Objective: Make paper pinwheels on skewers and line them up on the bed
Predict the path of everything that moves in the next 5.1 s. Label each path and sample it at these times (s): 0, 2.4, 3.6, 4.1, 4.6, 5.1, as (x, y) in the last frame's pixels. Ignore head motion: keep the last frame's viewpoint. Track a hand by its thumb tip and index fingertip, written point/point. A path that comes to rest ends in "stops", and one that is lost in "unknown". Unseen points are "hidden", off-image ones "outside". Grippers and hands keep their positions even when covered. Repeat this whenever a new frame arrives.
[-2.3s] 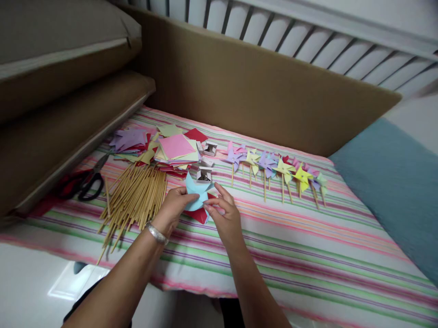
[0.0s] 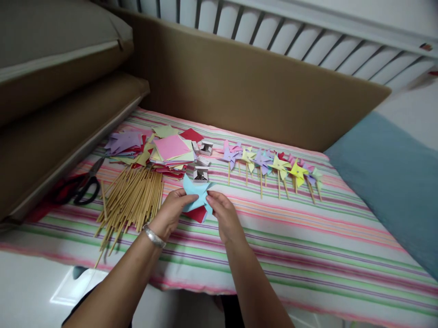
light blue paper pinwheel: (197, 195) (62, 171) hidden hidden hidden (140, 169)
left hand: (201, 196)/(200, 194) (71, 171)/(68, 173) unknown
right hand: (209, 196)/(208, 193) (203, 177)/(200, 176) (195, 177)/(199, 173) (195, 175)/(196, 172) (192, 176)/(196, 173) (207, 178)/(204, 178)

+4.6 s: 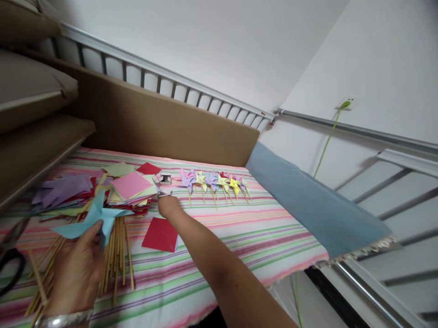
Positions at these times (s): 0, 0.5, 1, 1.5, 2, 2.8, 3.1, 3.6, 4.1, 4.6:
light blue paper pinwheel: hidden (106, 215) (125, 213) (142, 211) (140, 214) (156, 219) (166, 222) (166, 224) stops
right hand: (158, 209)/(160, 205) (172, 207)/(169, 208) (179, 236)/(176, 240) (180, 231)/(177, 239) (178, 236)/(175, 239) (178, 222)/(176, 223) (175, 225)/(173, 226) stops

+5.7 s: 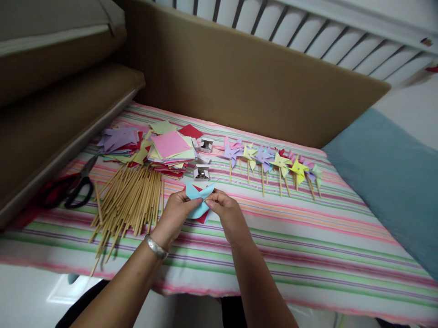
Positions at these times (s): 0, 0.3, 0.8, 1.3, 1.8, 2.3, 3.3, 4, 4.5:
light blue paper pinwheel: (199, 200) (200, 198) (199, 198) (201, 199) (201, 200) (200, 200) (197, 197) (177, 187) (151, 178)
left hand: (205, 198)/(205, 195) (204, 196)/(205, 193) (204, 198)/(205, 193) (207, 200)/(207, 197) (207, 201)/(207, 197) (205, 201)/(205, 197) (202, 197)/(200, 194) (181, 189)/(179, 185) (156, 179)/(153, 173)
right hand: (206, 200)/(205, 203) (206, 199)/(205, 201) (207, 200)/(205, 202) (207, 198)/(208, 200) (206, 199)/(209, 202) (205, 199)/(207, 202) (207, 199)/(209, 185) (210, 193)/(209, 187) (212, 182)/(207, 179)

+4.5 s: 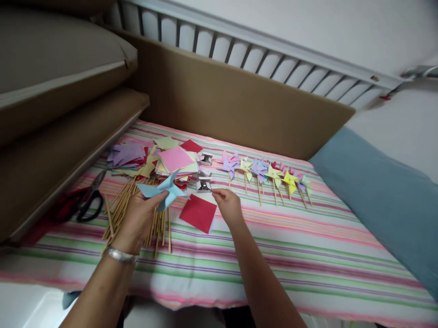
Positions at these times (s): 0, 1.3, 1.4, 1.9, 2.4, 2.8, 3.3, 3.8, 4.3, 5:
light blue paper pinwheel: (165, 190) (131, 189) (142, 194) (213, 225) (224, 214) (223, 213) (220, 214) stops
wooden skewer: (170, 231) (161, 239) (160, 240) (195, 222) (236, 200) (233, 200) (228, 201) (226, 200) (224, 199) (222, 200)
left hand: (170, 191)/(166, 186) (132, 190)/(136, 185) (144, 194)/(146, 191) (208, 221)/(209, 221) (216, 207)/(220, 207) (217, 207)/(221, 206) (213, 207)/(216, 207) (211, 208)/(214, 208) stops

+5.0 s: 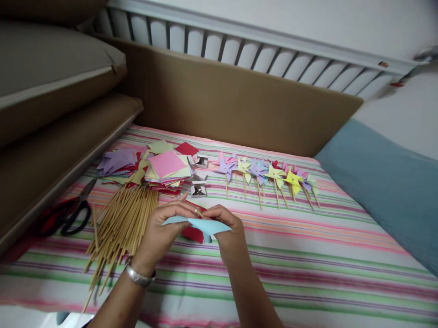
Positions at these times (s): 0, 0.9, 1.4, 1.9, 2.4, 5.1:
light blue paper pinwheel: (203, 226) (203, 227) (202, 226) (200, 223) (197, 216) (316, 187)
wooden skewer: (199, 214) (198, 215) (197, 215) hidden hidden (329, 210)
left hand: (195, 219)/(197, 221) (194, 219)/(195, 222) (193, 219)/(194, 221) (191, 218)/(190, 221) (192, 214)/(186, 211) (195, 264)/(191, 258)
right hand: (202, 219)/(202, 217) (202, 220)/(201, 217) (202, 221)/(201, 219) (200, 219)/(199, 222) (198, 219)/(197, 217) (341, 214)/(338, 215)

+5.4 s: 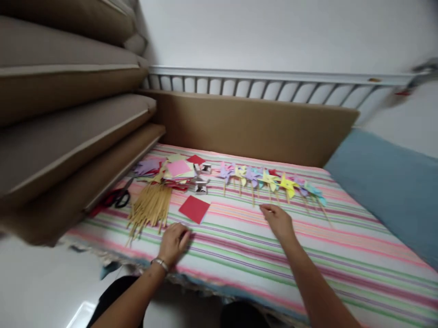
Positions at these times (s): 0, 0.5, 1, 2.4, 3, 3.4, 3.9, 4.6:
red paper square: (194, 210) (194, 210) (198, 210) (207, 207) (186, 201) stops
left hand: (190, 231)/(190, 234) (157, 200)/(160, 198) (191, 222)/(199, 210) (199, 192)/(204, 197) (186, 196)/(185, 195) stops
right hand: (262, 207)/(260, 206) (202, 216)/(200, 217) (210, 210)/(207, 211) (210, 201)/(213, 198) (199, 207)/(195, 199) (190, 212)/(184, 209) (196, 209)/(190, 208) (190, 212)/(185, 213)

